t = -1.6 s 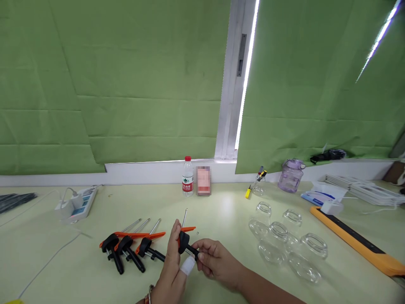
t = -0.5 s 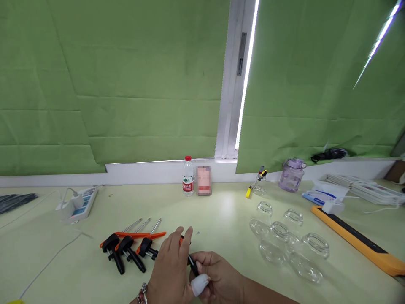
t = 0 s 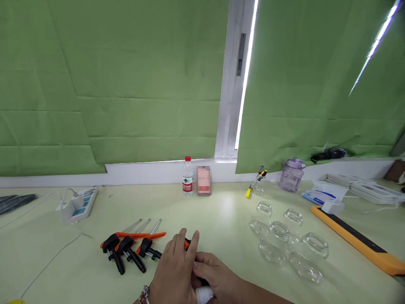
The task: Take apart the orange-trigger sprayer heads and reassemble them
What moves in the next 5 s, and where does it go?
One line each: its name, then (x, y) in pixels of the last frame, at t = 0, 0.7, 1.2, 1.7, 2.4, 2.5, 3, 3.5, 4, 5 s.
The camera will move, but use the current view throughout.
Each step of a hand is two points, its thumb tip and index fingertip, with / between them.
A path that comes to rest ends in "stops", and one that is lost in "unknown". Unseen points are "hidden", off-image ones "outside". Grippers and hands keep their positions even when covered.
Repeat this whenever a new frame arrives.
black sprayer head with orange trigger: (188, 247) (195, 246) (194, 244) (194, 244) (193, 245) (193, 245) (193, 249) (189, 259) (186, 272) (187, 271)
left hand: (203, 284)/(200, 233) (205, 292)/(197, 232) (201, 285)/(200, 234) (201, 287)/(198, 236) (200, 285)/(201, 238) (202, 287)/(201, 239) (204, 301)/(196, 237) (196, 275)/(191, 239) (191, 257)/(193, 250) (190, 255)/(195, 252)
right hand: (190, 262)/(189, 271) (198, 247)/(194, 261) (198, 245)/(193, 262) (198, 244)/(192, 262) (198, 246)/(190, 270) (200, 244)/(188, 271) (206, 234)/(192, 264) (207, 240)/(198, 231) (212, 235)/(204, 233) (207, 248)/(203, 252)

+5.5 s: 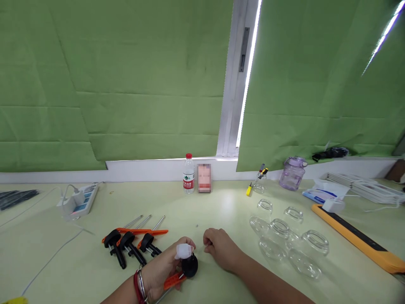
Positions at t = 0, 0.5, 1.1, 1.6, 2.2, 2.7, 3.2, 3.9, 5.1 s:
tiny metal part: (197, 225) (197, 225) (192, 223) (194, 226) (195, 223) (189, 240) hidden hidden hidden
left hand: (192, 250)/(196, 249) (192, 250)/(197, 249) (191, 248)/(196, 248) (191, 249)/(199, 256) (187, 243)/(197, 259) (188, 243)/(198, 258) (190, 251)/(194, 258) stops
right hand: (209, 249)/(205, 247) (205, 242)/(200, 233) (196, 223)/(194, 223) (197, 225)/(198, 225) (196, 225)/(196, 225) (194, 248)/(193, 246) (191, 263)/(191, 257) stops

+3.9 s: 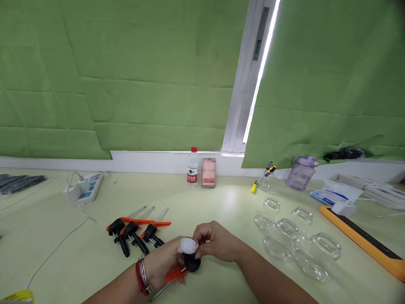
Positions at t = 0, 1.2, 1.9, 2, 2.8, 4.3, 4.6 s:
left hand: (195, 248)/(198, 253) (194, 245)/(197, 252) (193, 243)/(196, 252) stops

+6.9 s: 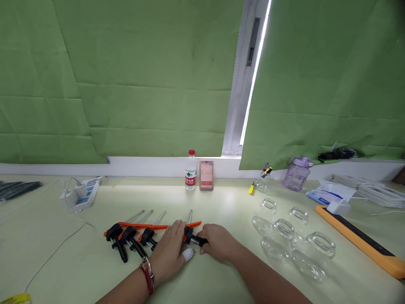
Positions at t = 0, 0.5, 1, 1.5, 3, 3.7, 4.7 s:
black sprayer head with orange trigger: (190, 236) (190, 236) (191, 236) (194, 237) (188, 231) (185, 227) (180, 220)
black sprayer head with orange trigger: (147, 236) (137, 232) (132, 232) stops
black sprayer head with orange trigger: (128, 235) (121, 235) (115, 236) (118, 233) stops
black sprayer head with orange trigger: (115, 233) (106, 235) (99, 237) (102, 235) stops
clear plastic spray bottle body: (279, 241) (279, 241) (279, 241) (279, 241) hidden (225, 218) (226, 223)
left hand: (187, 250)/(188, 224) (186, 246)/(180, 221) (189, 247)/(180, 215) (190, 246)/(196, 223) (189, 241)/(191, 218) (186, 235)/(188, 219) (183, 225)/(182, 211)
right hand: (200, 254)/(202, 247) (202, 255)/(203, 249) (204, 257)/(205, 249) (263, 225)/(267, 210) unknown

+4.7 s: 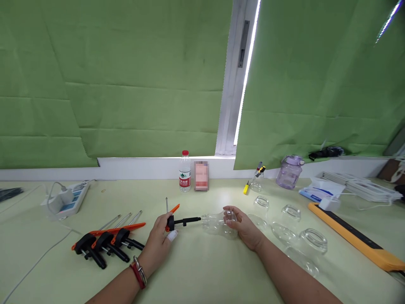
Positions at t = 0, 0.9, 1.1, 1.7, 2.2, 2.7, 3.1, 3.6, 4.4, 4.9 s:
black sprayer head with orange trigger: (172, 223) (184, 235) (183, 233) stops
clear plastic spray bottle body: (220, 224) (208, 235) (208, 235) (206, 236) stops
left hand: (175, 228)/(175, 213) (189, 245)/(191, 226) (189, 241)/(190, 223) stops
right hand: (227, 222)/(225, 209) (216, 235)/(212, 219) (215, 235)/(212, 220) (212, 236)/(212, 221) (217, 252)/(214, 222) (215, 231)/(208, 228) (218, 226)/(210, 218) (218, 254)/(209, 222) (216, 256)/(210, 217) (215, 233)/(207, 227)

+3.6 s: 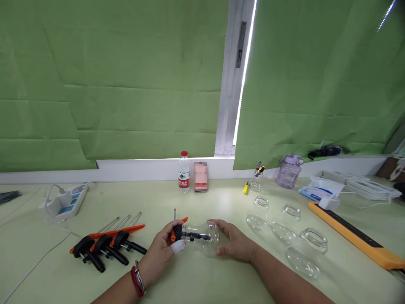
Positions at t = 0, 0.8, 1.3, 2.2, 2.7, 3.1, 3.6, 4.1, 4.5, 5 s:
right hand: (218, 255)/(209, 223) (215, 257)/(210, 218) (215, 234)/(207, 228) (216, 233)/(210, 217) (216, 243)/(209, 222) (216, 231)/(208, 224) (217, 248)/(210, 220) (216, 238)/(210, 219) (216, 244)/(209, 220) (217, 235)/(210, 217)

